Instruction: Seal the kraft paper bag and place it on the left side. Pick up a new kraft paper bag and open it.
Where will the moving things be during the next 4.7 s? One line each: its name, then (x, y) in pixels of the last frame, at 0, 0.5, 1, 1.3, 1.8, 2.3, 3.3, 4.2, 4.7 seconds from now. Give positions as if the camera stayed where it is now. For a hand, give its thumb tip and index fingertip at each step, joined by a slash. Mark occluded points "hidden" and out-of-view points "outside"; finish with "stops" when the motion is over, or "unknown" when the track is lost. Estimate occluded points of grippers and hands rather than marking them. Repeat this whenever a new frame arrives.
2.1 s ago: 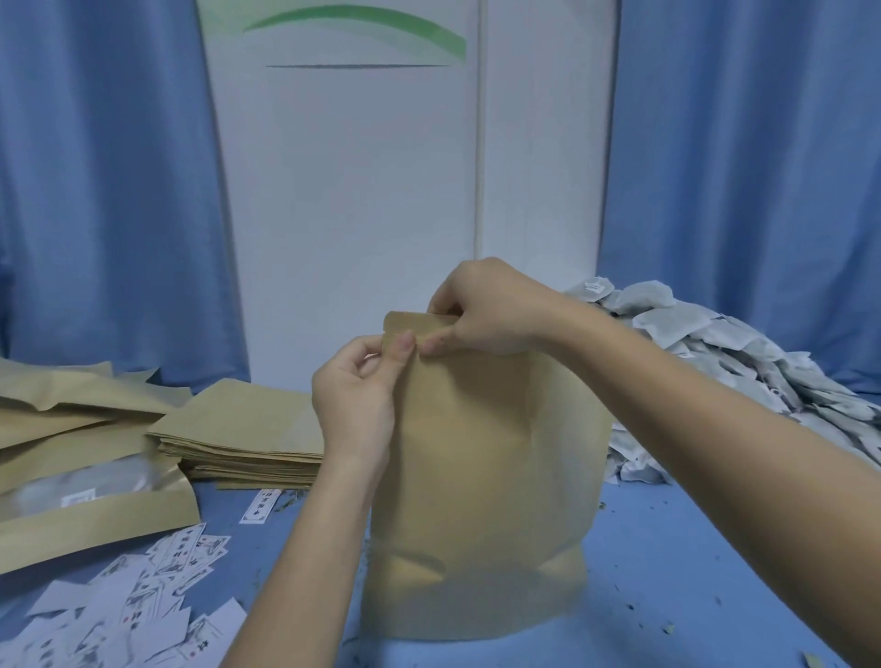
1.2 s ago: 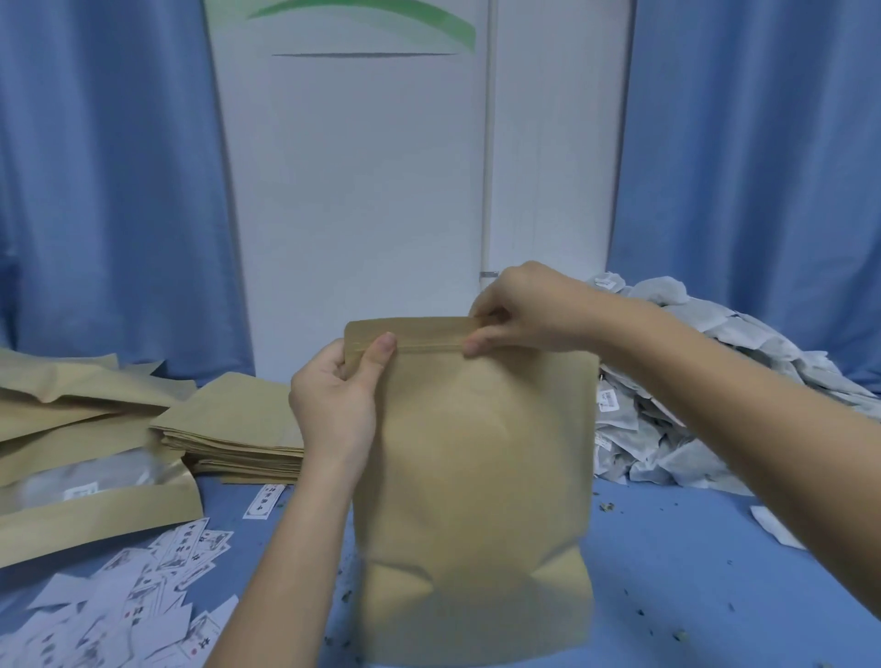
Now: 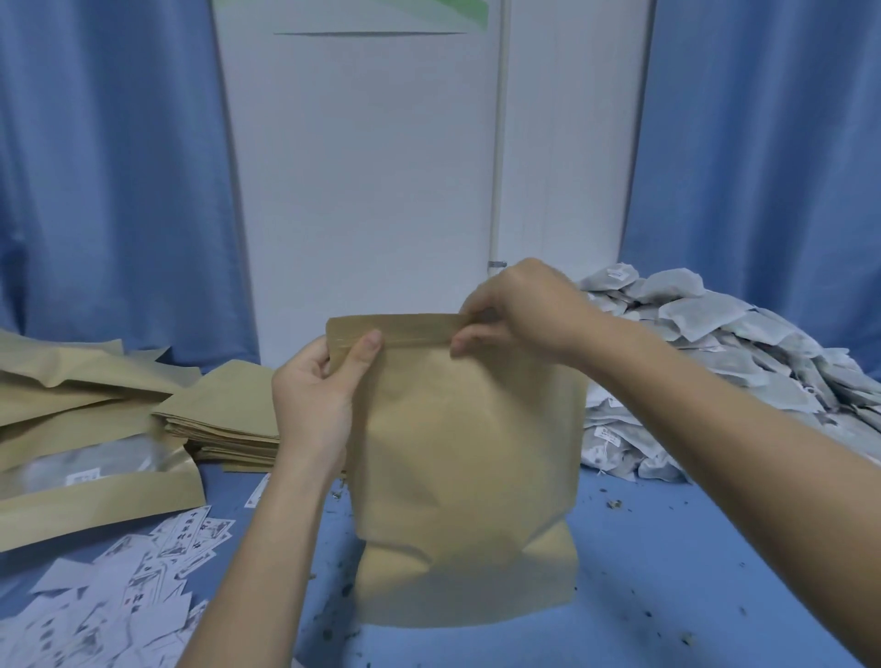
kraft paper bag: (464, 468) (453, 461) (365, 418) (26, 273) outside stops
kraft paper bag: (224, 399) (224, 399) (224, 399) (224, 399) (265, 397) (250, 404) (328, 489) (314, 488) (327, 488)
left hand: (379, 329)/(384, 347) (421, 463)/(407, 447) (287, 415)/(321, 439) (50, 412)/(126, 408) (199, 418)/(220, 438) (275, 428)/(277, 413) (379, 497)/(356, 443) (363, 443)/(375, 479) (385, 451)/(388, 483)
right hand: (437, 343)/(457, 328) (532, 370)/(537, 338) (448, 428)/(440, 415) (127, 329)/(128, 351) (273, 454)/(311, 403) (301, 480)/(288, 443) (412, 463)/(409, 462) (380, 475)/(371, 461) (413, 465)/(424, 502)

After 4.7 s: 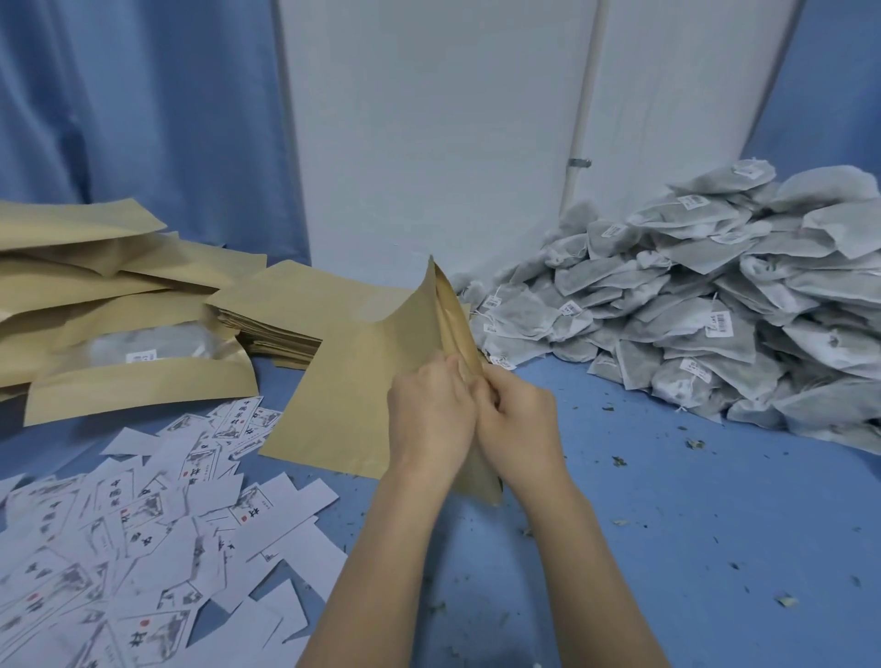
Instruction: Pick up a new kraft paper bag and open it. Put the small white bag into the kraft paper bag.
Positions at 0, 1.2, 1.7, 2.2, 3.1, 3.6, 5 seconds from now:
kraft paper bag: (379, 386) hidden (477, 349) (548, 343) (528, 344) (526, 330) (552, 340)
small white sachet: hidden hidden hidden hidden (694, 319) (659, 308) hidden

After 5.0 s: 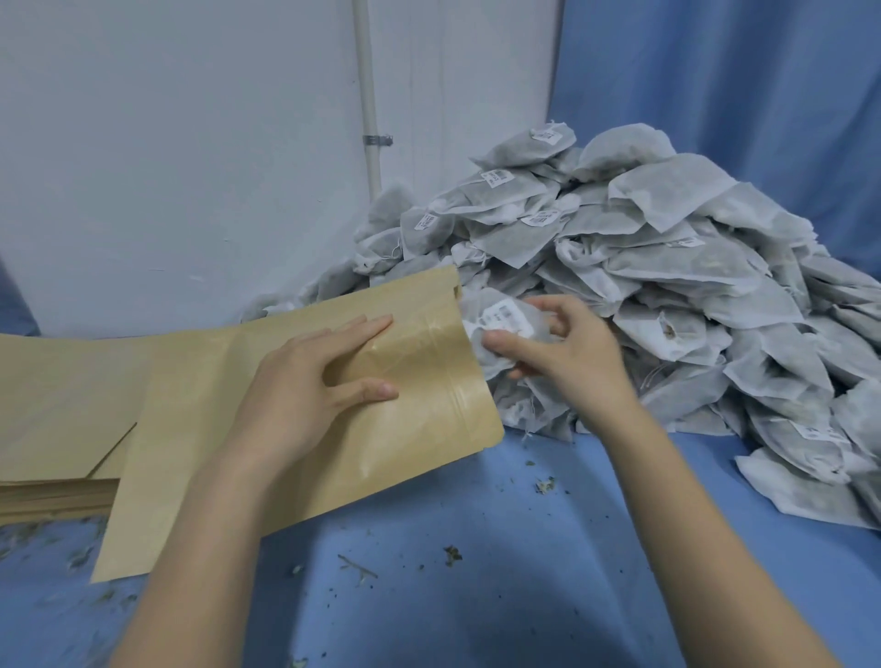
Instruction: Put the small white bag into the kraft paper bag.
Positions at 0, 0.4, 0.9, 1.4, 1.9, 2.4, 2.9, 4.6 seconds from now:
kraft paper bag: (303, 420) (304, 424) (282, 433) (337, 421) (338, 421) (341, 423) (348, 414) (345, 396)
small white sachet: hidden hidden hidden hidden (558, 332) (512, 335) hidden hidden
left hand: (401, 391)/(399, 312) (403, 393)/(405, 318) (389, 400)/(388, 326) (416, 401)/(423, 325) (422, 404)/(431, 332) (432, 402)/(432, 331) (435, 396)/(435, 322) (426, 369)/(414, 302)
right hand: (485, 333)/(517, 305) (515, 359)/(543, 334) (540, 387)/(548, 320) (501, 344)/(486, 322) (571, 328)/(600, 302) (486, 366)/(523, 364) (573, 346)/(560, 330) (517, 241)/(526, 219)

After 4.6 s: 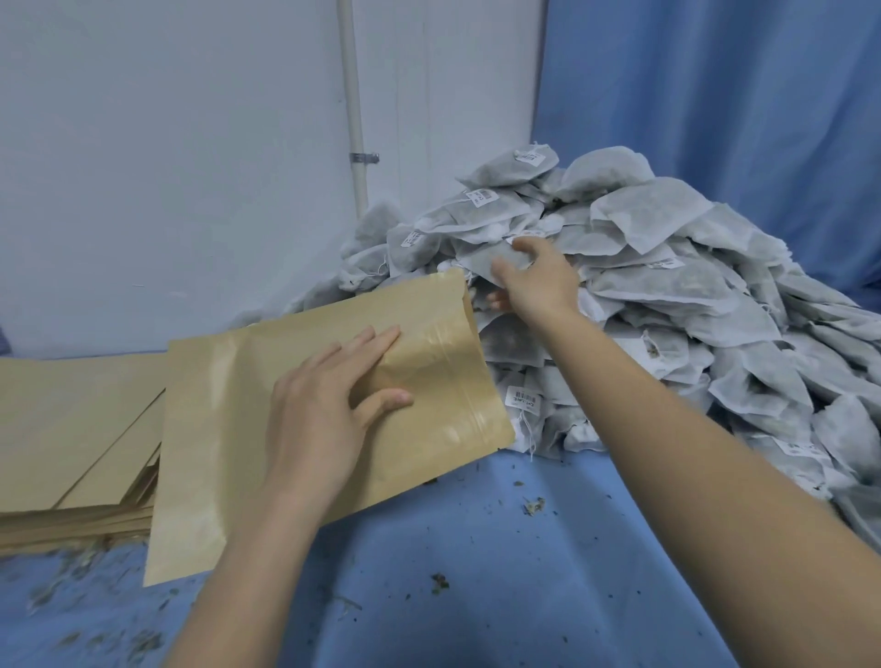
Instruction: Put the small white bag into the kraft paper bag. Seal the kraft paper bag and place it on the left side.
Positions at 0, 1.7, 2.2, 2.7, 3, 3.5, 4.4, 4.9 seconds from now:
kraft paper bag: (328, 420) (400, 503) hidden hidden hidden hidden hidden hidden
left hand: (411, 391)/(399, 323) (554, 414)/(592, 348) unknown

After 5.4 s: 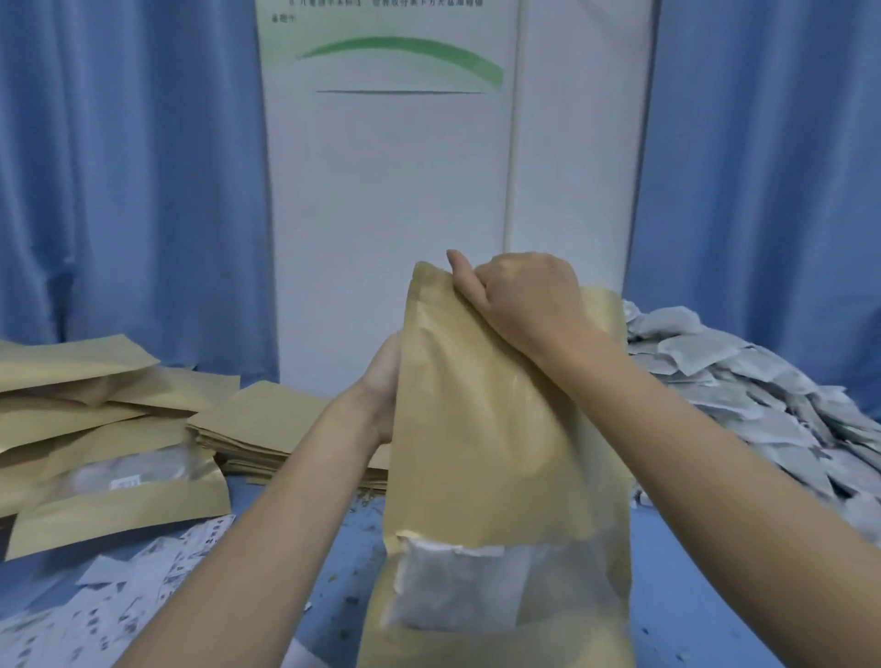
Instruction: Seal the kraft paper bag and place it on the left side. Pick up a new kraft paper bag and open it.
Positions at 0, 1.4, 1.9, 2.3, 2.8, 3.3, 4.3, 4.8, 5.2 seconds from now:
kraft paper bag: (507, 475) (491, 456) (493, 461) (488, 465) (479, 474) (453, 460) outside hidden hidden
kraft paper bag: (262, 416) (262, 416) (262, 416) (262, 416) (262, 416) (262, 416) (262, 416) (291, 426) (274, 429)
left hand: (433, 315)/(473, 343) (434, 333)/(436, 346) (441, 340)/(439, 347) (422, 340)/(420, 346) (421, 372)/(409, 370) (390, 399)/(405, 409) (77, 480)/(106, 489) (251, 458)/(250, 470) (296, 457)/(306, 450)
right hand: (451, 253)/(506, 301) (473, 351)/(482, 348) (484, 357)/(514, 356) (510, 356)/(550, 351) (510, 362)/(573, 356) (514, 427)/(500, 428) (67, 478)/(90, 466) (313, 467)/(338, 427) (319, 483)/(311, 469)

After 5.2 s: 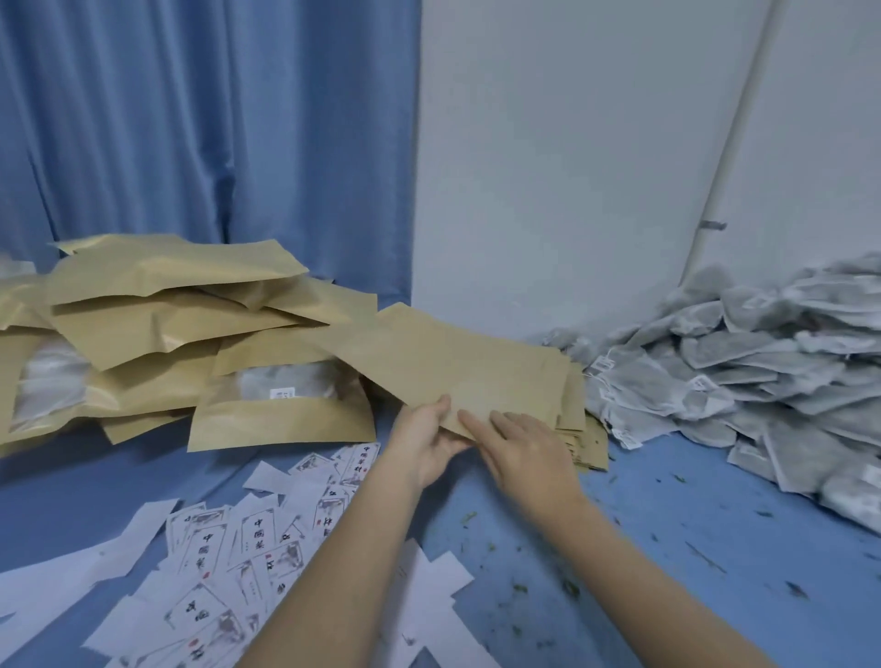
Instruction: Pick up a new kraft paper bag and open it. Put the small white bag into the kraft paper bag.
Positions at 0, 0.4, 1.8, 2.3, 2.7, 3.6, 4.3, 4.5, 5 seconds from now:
kraft paper bag: (447, 369) (534, 296) (532, 616) (551, 597) (554, 599) (696, 522) (780, 618) (777, 629) (743, 510)
left hand: (452, 399)/(462, 392) (388, 426)/(438, 324) (594, 442)/(620, 509) (588, 468)/(614, 511) (555, 474)/(584, 512) (821, 551)/(806, 516) outside outside (780, 511)/(796, 429)
right hand: (483, 437)/(470, 416) (639, 290)/(565, 317) (599, 490)/(580, 488) (637, 500)/(641, 541) (643, 519)/(673, 567) (768, 549)/(736, 528) unknown

